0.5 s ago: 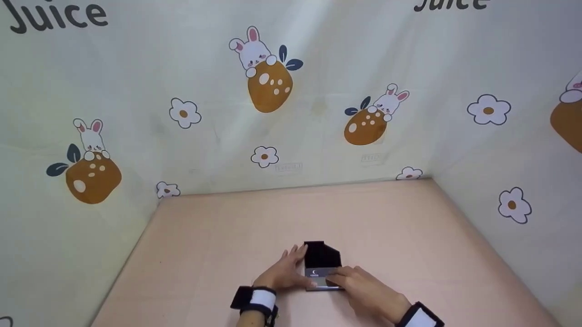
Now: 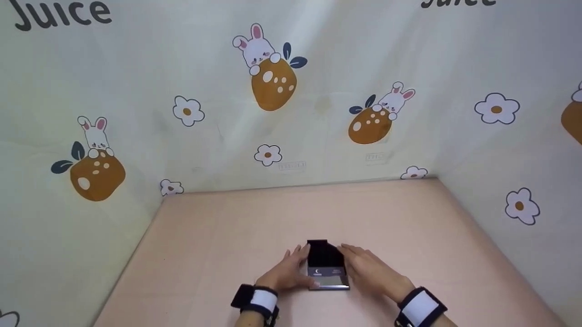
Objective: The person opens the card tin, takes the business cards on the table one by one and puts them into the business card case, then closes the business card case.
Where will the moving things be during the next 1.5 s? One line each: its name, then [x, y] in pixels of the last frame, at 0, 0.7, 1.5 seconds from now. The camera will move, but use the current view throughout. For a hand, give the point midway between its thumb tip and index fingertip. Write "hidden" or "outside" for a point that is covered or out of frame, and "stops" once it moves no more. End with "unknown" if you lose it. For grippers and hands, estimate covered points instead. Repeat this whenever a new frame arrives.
left hand: [311, 266] [305, 263] [307, 278]
right hand: [338, 258] [336, 259] [342, 274]

